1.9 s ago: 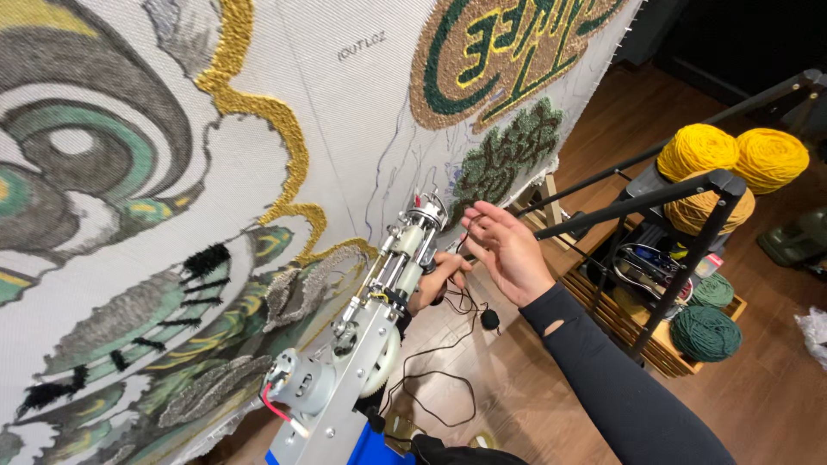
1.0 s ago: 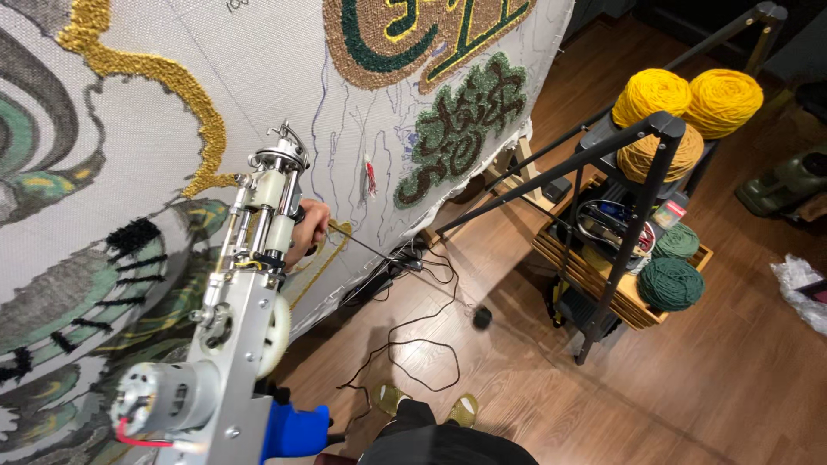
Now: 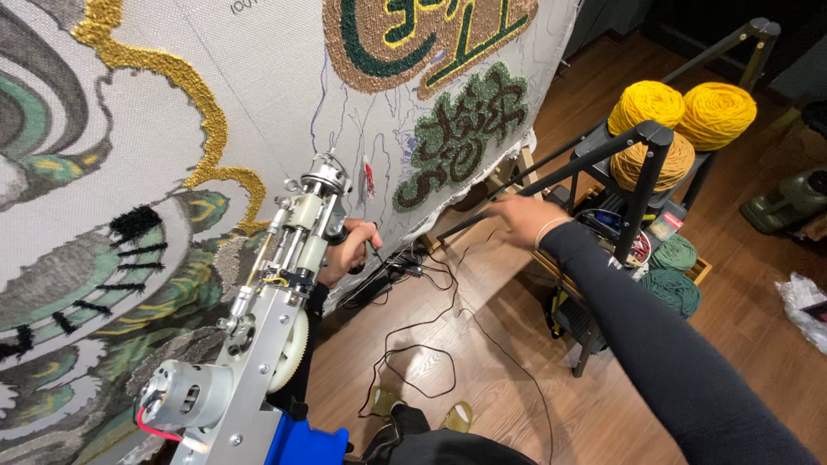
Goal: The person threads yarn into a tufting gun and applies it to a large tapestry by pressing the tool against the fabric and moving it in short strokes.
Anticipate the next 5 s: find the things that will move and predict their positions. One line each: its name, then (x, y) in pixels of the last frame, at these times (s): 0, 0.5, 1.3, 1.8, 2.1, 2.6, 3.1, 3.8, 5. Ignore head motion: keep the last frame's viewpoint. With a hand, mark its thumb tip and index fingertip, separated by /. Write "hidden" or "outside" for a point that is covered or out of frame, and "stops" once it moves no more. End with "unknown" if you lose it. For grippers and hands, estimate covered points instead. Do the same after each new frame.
tufting gun: (269, 329) (318, 327) (374, 338) (393, 332) (397, 334) (400, 337) (401, 337) (398, 336) (387, 345)
black yarn strand: (377, 254) (408, 216) (409, 227) (399, 236) (394, 236) (396, 231) (389, 232) (389, 207) (398, 175)
left hand: (371, 226)/(375, 246) (409, 227)/(411, 242) (372, 261)/(356, 250) (370, 264)/(359, 266) (371, 261)/(362, 263) (375, 260)/(364, 264) (375, 259)/(367, 263) (373, 260)/(366, 248) (366, 270)/(359, 266)
right hand: (497, 237)/(482, 208) (423, 214)/(419, 212) (426, 204)/(416, 196) (416, 242)/(407, 230) (408, 243)/(402, 231) (402, 244)/(398, 226) (392, 243)/(387, 223) (398, 204)/(399, 199) (418, 142)/(427, 134)

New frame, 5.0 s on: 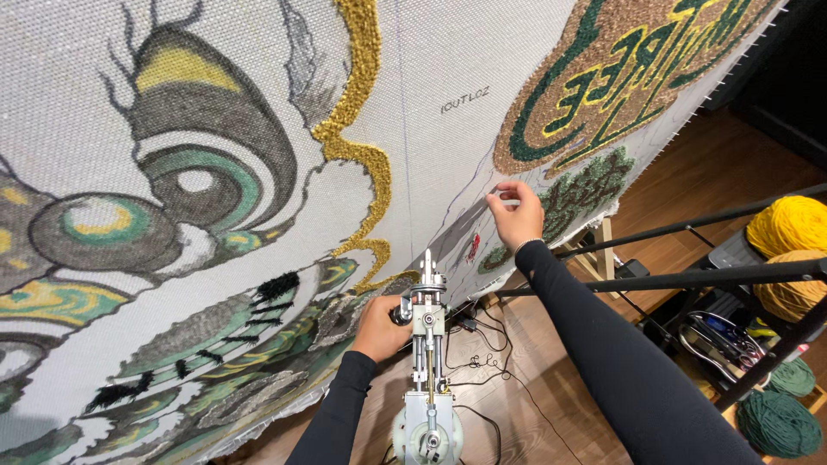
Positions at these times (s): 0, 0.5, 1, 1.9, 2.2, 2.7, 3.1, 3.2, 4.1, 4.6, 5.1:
tufting gun: (429, 400) (434, 397) (434, 395) (474, 305) (496, 299) (485, 298) (448, 338) (435, 362) (415, 397) (433, 392) (441, 397)
black yarn strand: (463, 222) (440, 273) (444, 276) (410, 226) (425, 218) (441, 276) (436, 283) (434, 286) (422, 302) (446, 290) (460, 292)
wire threader with red tag: (474, 245) (457, 251) (457, 289) (476, 393) (481, 418) hidden hidden hidden hidden (465, 342) (482, 348)
left hand: (419, 316)/(411, 310) (412, 305)/(407, 301) (394, 307)/(399, 289) (399, 263)/(394, 278) (410, 260)/(407, 269) (401, 242)/(393, 255) (390, 259)/(370, 272) (391, 274)/(366, 287) (386, 321)/(382, 319) (411, 313)/(406, 312) (426, 306)/(420, 303)
right hand: (489, 194)/(498, 187) (459, 224)/(463, 222) (444, 255)/(442, 252) (520, 396)/(512, 353) (519, 374)/(514, 352) (517, 371)/(513, 340) (475, 443)/(468, 385) outside/(448, 411) outside/(467, 420) (487, 270)/(482, 250) (453, 247)/(446, 237)

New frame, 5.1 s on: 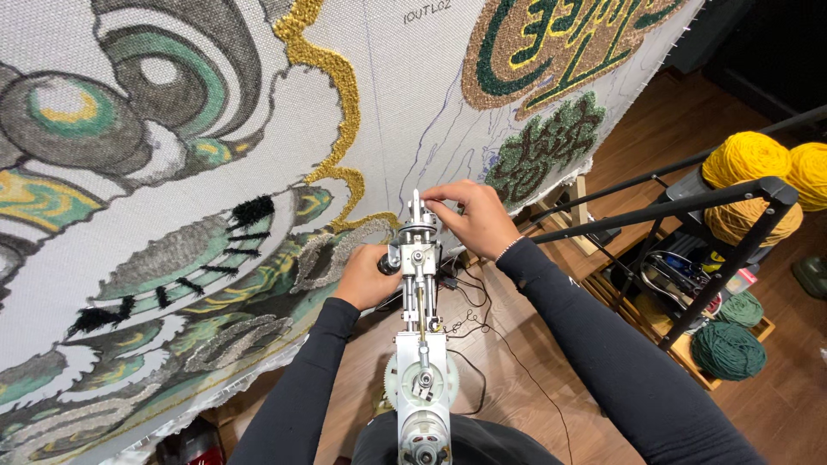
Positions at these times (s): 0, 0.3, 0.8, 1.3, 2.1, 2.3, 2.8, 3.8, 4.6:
black yarn strand: (438, 252) (438, 251) (436, 253) (436, 252) (440, 252) (441, 250) (443, 251) (441, 237) (438, 231)
right hand: (429, 204)/(423, 195) (427, 206)/(419, 197) (426, 205)/(414, 193) (415, 204)/(401, 196) (458, 228)/(444, 209) (458, 232)/(442, 213) (452, 221)/(443, 202) (429, 198)/(422, 185) (410, 206)/(396, 200)

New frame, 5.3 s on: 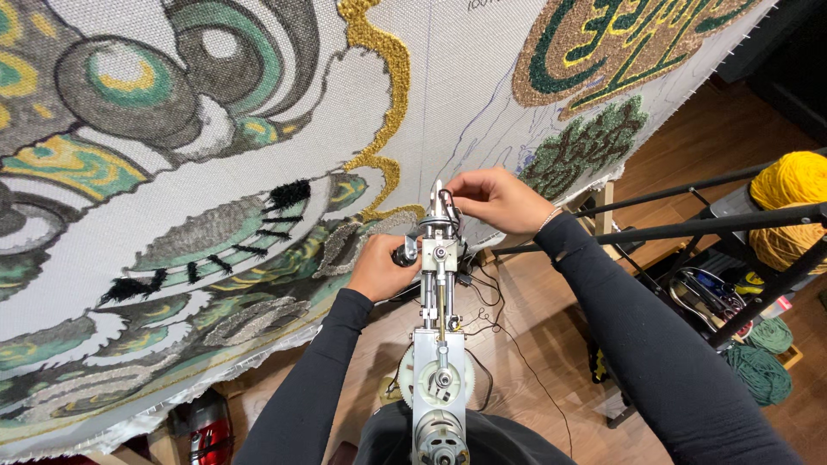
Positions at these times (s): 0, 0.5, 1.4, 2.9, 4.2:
tufting gun: (438, 351) (422, 351) (424, 345) (409, 337) (483, 255)
black yarn strand: (448, 198) (465, 213) (447, 242) (421, 213) (493, 179)
wire threader with red tag: hidden (513, 230) hidden (478, 153) (478, 153)
left hand: (425, 253)/(417, 252) (405, 260)/(395, 257) (413, 251)/(404, 248) (397, 258)/(382, 257) (415, 223)/(405, 240)
right hand: (449, 204)/(440, 201) (519, 235)/(522, 233) (445, 249)/(442, 247) (510, 132)/(518, 123) (623, 201)/(610, 206)

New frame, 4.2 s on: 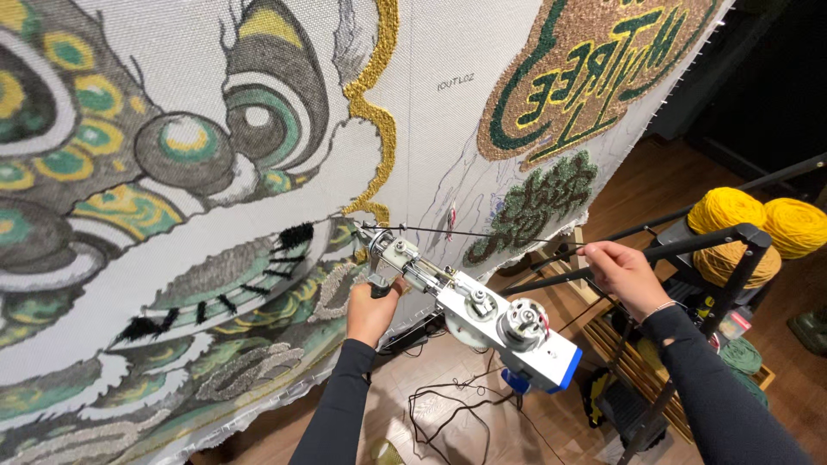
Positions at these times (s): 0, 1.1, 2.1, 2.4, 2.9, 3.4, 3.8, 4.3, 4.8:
tufting gun: (468, 307) (488, 237) (550, 227) (541, 229) (540, 231) (543, 234) (528, 250) stops
black yarn strand: (472, 235) (371, 211) (382, 200) (372, 202) (375, 207) (388, 215) (385, 214) (381, 214) (389, 209)
left hand: (401, 280)/(392, 297) (418, 260)/(413, 282) (364, 228)/(381, 219) (354, 220)/(362, 215) (328, 213)/(335, 214) (430, 277)/(431, 255) (426, 246)/(448, 250) (430, 253)/(444, 255) (434, 253)/(442, 258)
right hand: (591, 250)/(580, 256) (549, 295)/(546, 268) (607, 272)/(589, 256) (598, 271)/(583, 258) (595, 276)/(579, 260) (602, 277)/(582, 262) (592, 283)/(570, 263) (579, 278)/(557, 261) (582, 281)/(557, 266)

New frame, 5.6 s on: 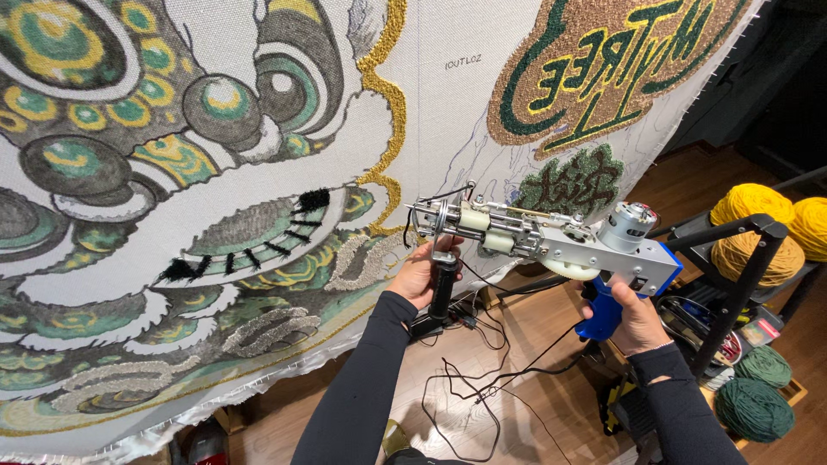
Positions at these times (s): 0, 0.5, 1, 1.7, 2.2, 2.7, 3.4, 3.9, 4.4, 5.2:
tufting gun: (558, 245) (559, 246) (551, 234) (559, 202) (569, 209) (605, 225) (604, 220) (553, 203) (485, 179) (458, 185)
black yarn strand: (433, 198) (434, 197) (434, 185) (436, 154) (448, 155) (492, 155) (471, 164) (438, 155) (374, 157) (332, 147)
left hand: (452, 247)/(462, 241) (452, 244)/(465, 244) (456, 236)/(461, 240) (453, 213)/(455, 213) (461, 211)/(465, 218) (456, 222)/(477, 230) (520, 229)/(509, 238) (480, 214)/(483, 227) (423, 211)/(436, 213) (385, 204)/(394, 207)
right hand: (622, 287)/(592, 270) (616, 285)/(595, 266) (613, 273)/(589, 258) (621, 241)/(601, 226) (631, 248)/(611, 231) (669, 276)/(639, 257) (690, 273)/(667, 259) (615, 242)/(605, 245) (592, 217)/(547, 225) (532, 207)/(495, 229)

